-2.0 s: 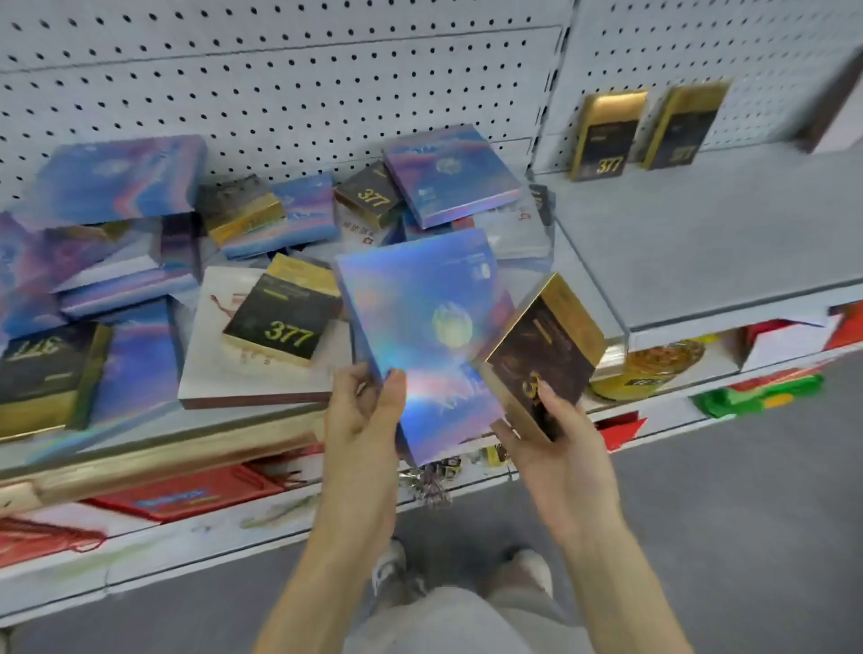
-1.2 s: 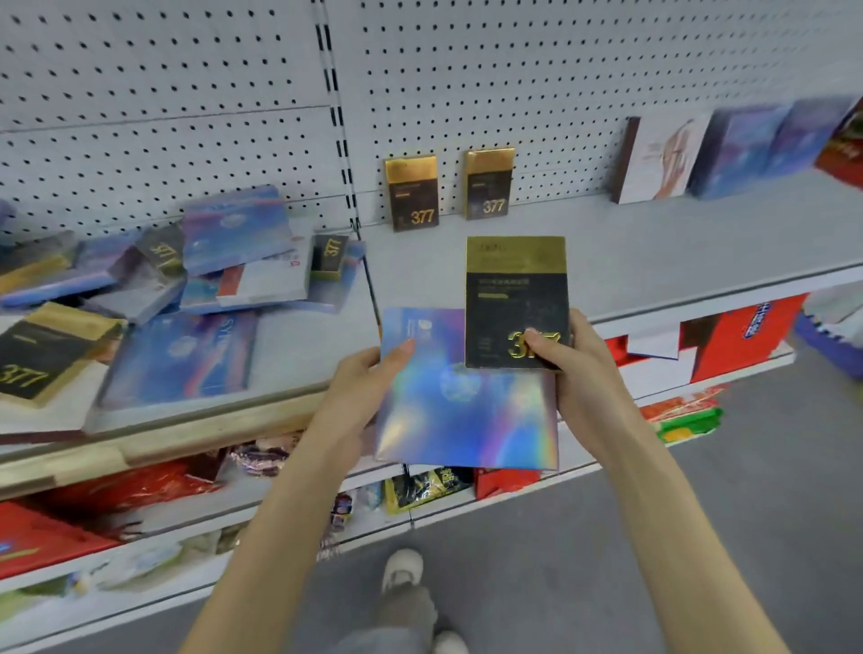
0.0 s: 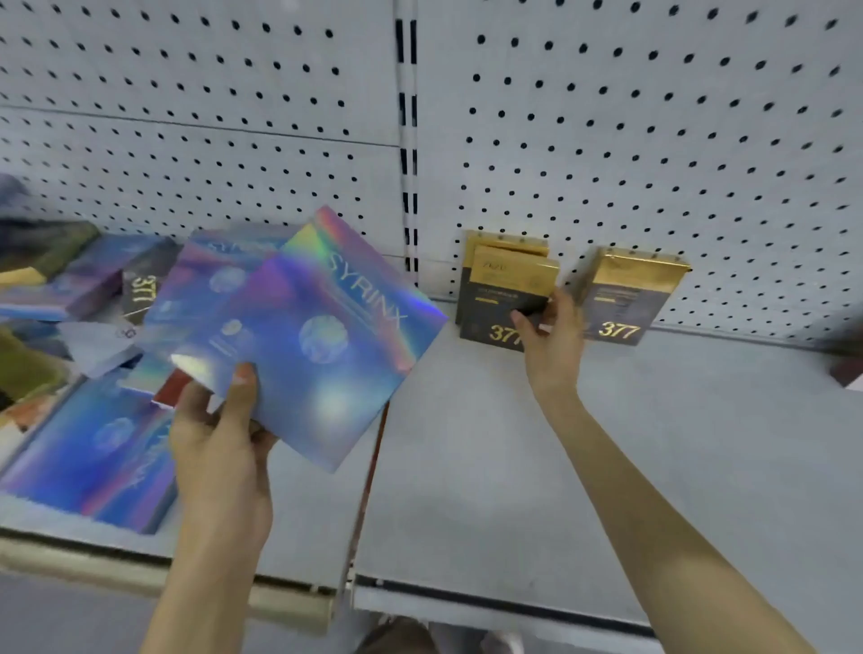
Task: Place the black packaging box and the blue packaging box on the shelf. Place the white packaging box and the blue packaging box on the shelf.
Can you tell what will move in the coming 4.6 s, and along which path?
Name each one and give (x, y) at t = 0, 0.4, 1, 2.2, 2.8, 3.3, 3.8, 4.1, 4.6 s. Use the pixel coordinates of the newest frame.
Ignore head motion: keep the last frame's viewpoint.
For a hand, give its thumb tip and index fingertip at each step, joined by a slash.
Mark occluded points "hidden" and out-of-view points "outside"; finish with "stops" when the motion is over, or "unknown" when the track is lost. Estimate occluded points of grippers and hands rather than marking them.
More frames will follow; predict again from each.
black and gold 377 box: (508, 298) (487, 292) (480, 290) stops
blue holographic SYRINX box: (313, 337) (281, 343) (510, 352) outside outside stops
left hand: (240, 364)/(235, 345) (198, 381)/(192, 351) (456, 375)/(444, 334) outside outside outside outside outside outside
right hand: (515, 312)/(543, 288) (490, 304)/(529, 286) (646, 390)/(585, 381) outside outside outside outside outside (252, 523)/(276, 470)

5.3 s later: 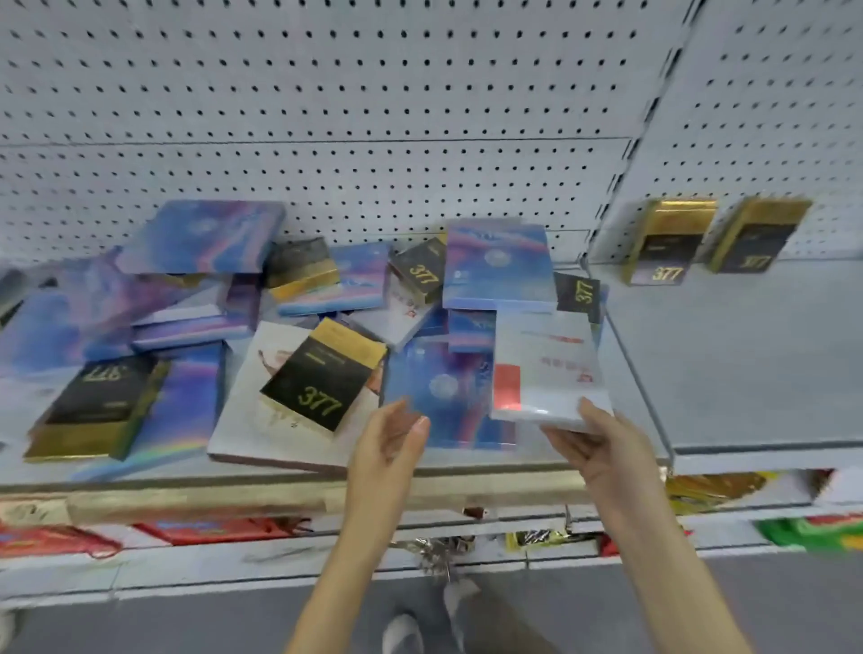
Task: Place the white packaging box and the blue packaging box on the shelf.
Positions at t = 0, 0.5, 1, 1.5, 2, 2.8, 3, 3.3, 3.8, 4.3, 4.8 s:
white box with red stripe: (547, 367) (441, 416) (435, 370) (397, 355) (347, 374) (470, 476) (539, 593) outside outside outside (854, 241)
blue holographic SYRINX box: (499, 267) (499, 267) (499, 267) (499, 267) (496, 280) (620, 483) (662, 625) outside outside outside outside
left hand: (429, 422)/(419, 401) (380, 391)/(377, 382) (392, 393)/(376, 373) (361, 370)/(350, 348) (303, 386)/(300, 369) (434, 516)/(445, 483) outside/(528, 601) outside outside outside (844, 269)/(829, 256)
right hand: (577, 403)/(568, 394) (489, 441)/(480, 427) (459, 392)/(467, 367) (512, 298)/(515, 288) (499, 258)/(533, 230) (668, 437)/(643, 430) (714, 574)/(697, 558) outside outside outside outside

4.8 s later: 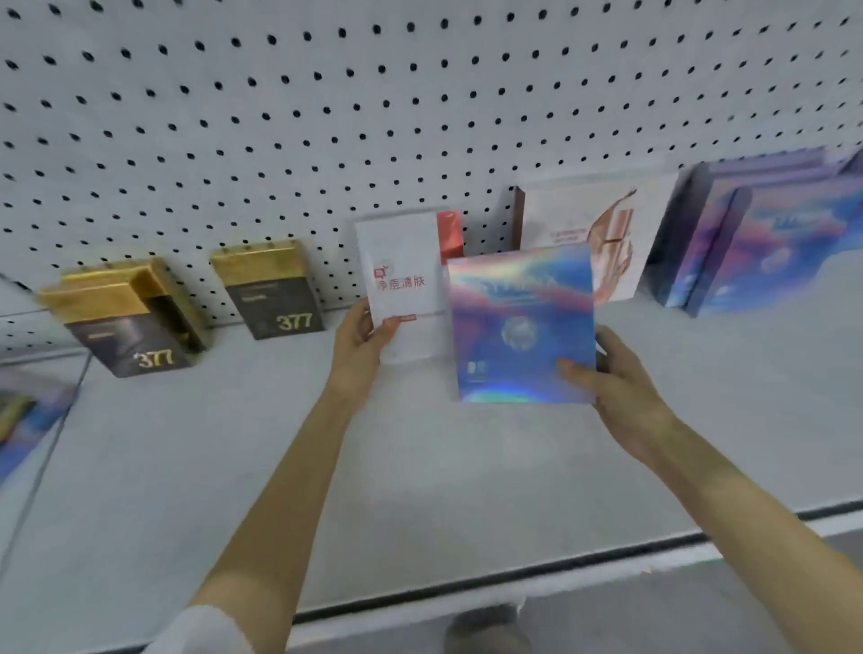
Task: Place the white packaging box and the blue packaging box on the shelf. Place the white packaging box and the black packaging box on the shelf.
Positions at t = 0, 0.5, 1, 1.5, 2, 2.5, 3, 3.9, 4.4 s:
white box with red stripe: (410, 283) (404, 260) (410, 273) stops
blue holographic SYRINX box: (523, 325) (522, 322) (581, 332) (859, 349) outside outside outside hidden hidden
left hand: (393, 324)/(389, 304) (385, 299)/(375, 284) (507, 348)/(500, 344) (731, 388)/(735, 372) outside (805, 271)/(810, 269) (809, 283)/(804, 270) outside outside
right hand: (559, 365)/(561, 333) (556, 357)/(553, 322) (600, 382)/(596, 348) (827, 389)/(835, 357) outside outside outside outside outside

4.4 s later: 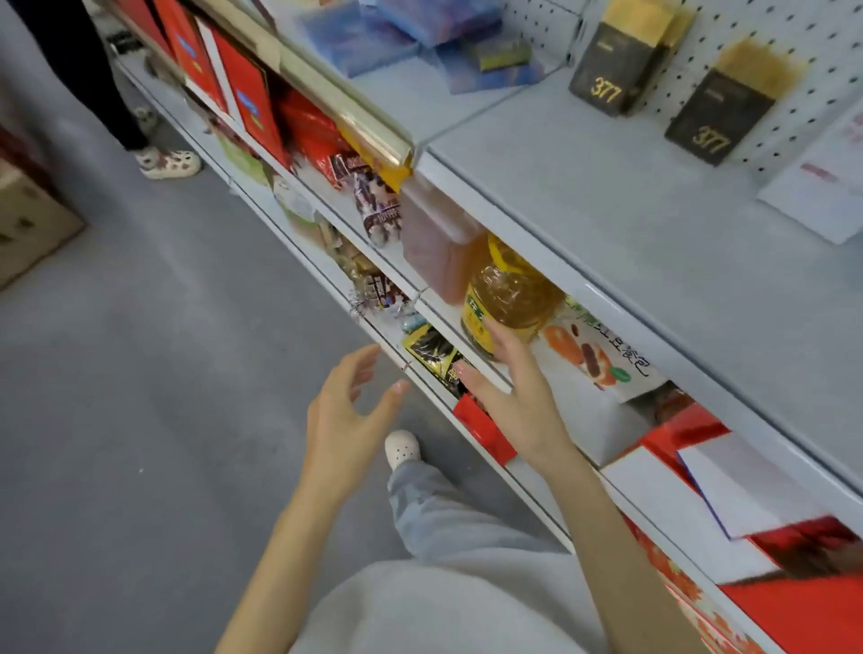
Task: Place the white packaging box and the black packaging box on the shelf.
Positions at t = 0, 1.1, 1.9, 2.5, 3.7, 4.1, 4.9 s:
white MARUBI box with serum picture: hidden outside outside outside (327, 131) (467, 92) (565, 145)
black and gold 377 box: hidden outside outside outside (344, 144) (495, 120) (720, 102)
left hand: (401, 381)/(386, 345) outside outside outside outside/(331, 30) (443, 36)/(453, 52) (538, 105)/(537, 110)
right hand: (455, 363)/(480, 310) outside outside outside (387, 156)/(397, 173) (536, 135)/(530, 145) (727, 121)/(742, 115)

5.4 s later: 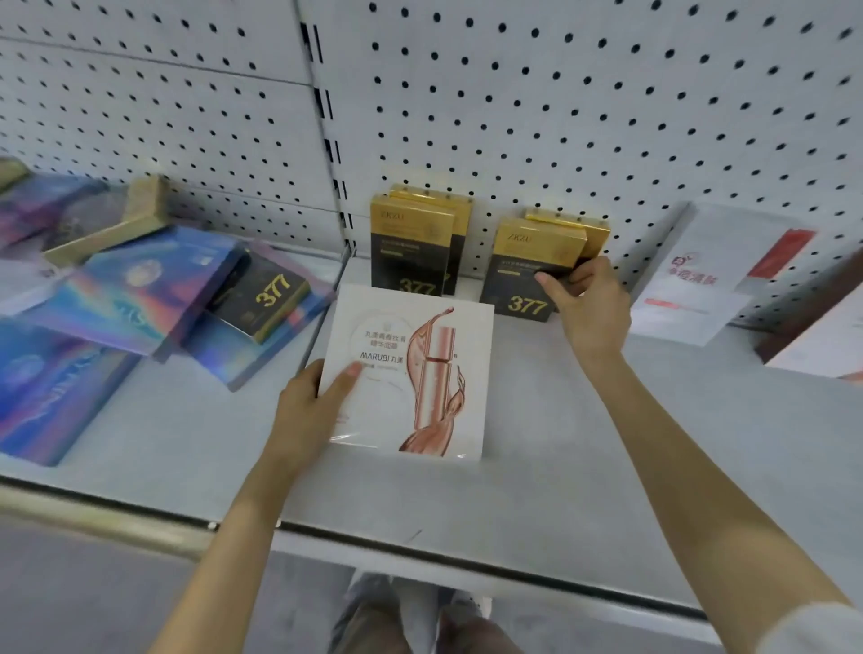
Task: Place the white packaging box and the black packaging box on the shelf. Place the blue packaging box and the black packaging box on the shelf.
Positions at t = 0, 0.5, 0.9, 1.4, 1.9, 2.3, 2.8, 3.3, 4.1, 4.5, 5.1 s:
white MARUBI box with serum picture: (409, 373) (422, 381) (602, 403) outside outside outside stops
blue holographic SYRINX box: (139, 289) (139, 289) (139, 289) (139, 289) (139, 289) (139, 289) (139, 289) (139, 289) (139, 289) (137, 289) (163, 362)
left hand: (354, 362)/(353, 370) (367, 376)/(374, 367) (535, 379)/(534, 374) (788, 388)/(783, 374) (793, 338)/(787, 323) (816, 402)/(764, 350) (692, 495)/(659, 446) outside outside outside outside
right hand: (539, 272)/(574, 278) (489, 379)/(493, 374) (650, 433)/(669, 415) outside outside outside (778, 522)/(821, 479) (268, 647)/(309, 560) (117, 365)/(149, 362) (142, 327)/(159, 317) (219, 371)/(207, 365)

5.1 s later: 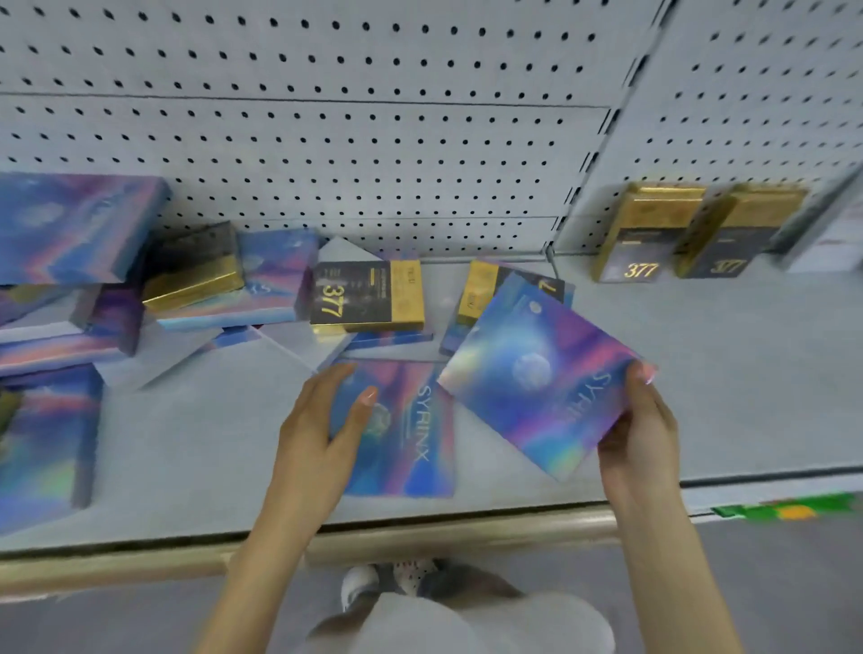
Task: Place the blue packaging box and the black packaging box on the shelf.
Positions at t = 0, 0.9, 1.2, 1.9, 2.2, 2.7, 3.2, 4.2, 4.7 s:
blue holographic SYRINX box: (543, 373) (293, 452) (191, 443) (339, 431) (524, 493) outside (789, 384) (707, 323) outside
black and gold 377 box: (367, 295) (367, 295) (372, 293) (510, 445) (600, 514) outside outside (805, 240) outside
left hand: (366, 394)/(361, 361) (252, 441)/(254, 444) (134, 448)/(143, 458) (270, 409)/(297, 436) (471, 465)/(479, 505) outside/(836, 576) (760, 385)/(760, 393) (685, 330)/(682, 332) outside
right hand: (630, 365)/(609, 364) (349, 313)/(346, 320) (401, 308)/(431, 318) (571, 404)/(523, 393) (621, 503)/(606, 470) outside outside (757, 258)/(763, 251) outside

